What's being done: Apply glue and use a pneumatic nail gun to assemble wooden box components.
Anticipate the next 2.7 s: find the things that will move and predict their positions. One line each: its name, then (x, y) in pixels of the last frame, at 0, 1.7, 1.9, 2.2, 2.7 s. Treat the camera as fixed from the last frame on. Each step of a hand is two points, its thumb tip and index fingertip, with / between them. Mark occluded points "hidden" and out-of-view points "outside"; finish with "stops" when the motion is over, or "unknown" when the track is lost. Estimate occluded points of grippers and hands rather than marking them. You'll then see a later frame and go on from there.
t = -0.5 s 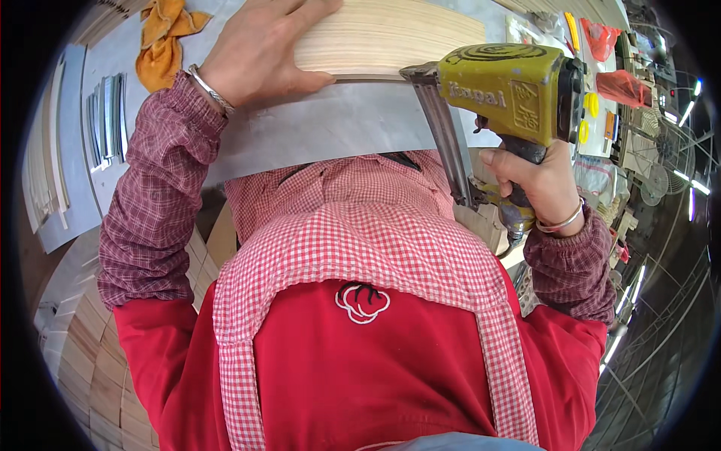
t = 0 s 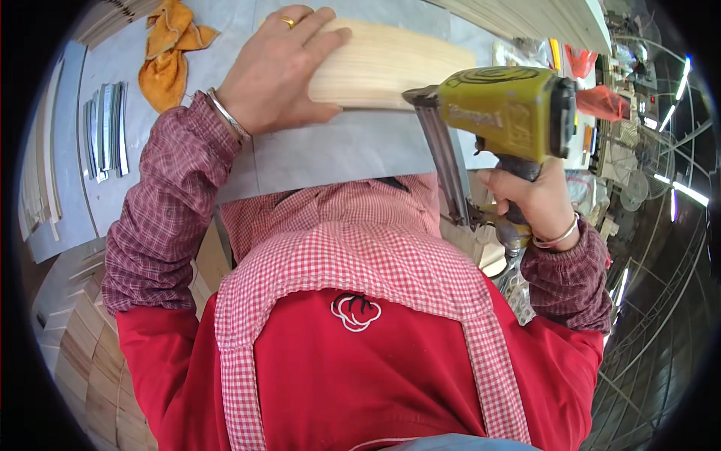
yellow pneumatic nail gun: (501, 122) (464, 97) (453, 87) (446, 88) (422, 108)
light wooden box assembly: (381, 65) (367, 157) (357, 149) (356, 152) (344, 146)
left hand: (324, 102)/(352, 31) (376, 191)/(391, 171) (369, 188)/(382, 168) (368, 189)/(381, 169) (363, 182)/(373, 164)
right hand: (490, 178)/(490, 156) (468, 171)/(472, 146) (457, 169)/(460, 137) (453, 169)/(458, 131) (444, 180)/(436, 138)

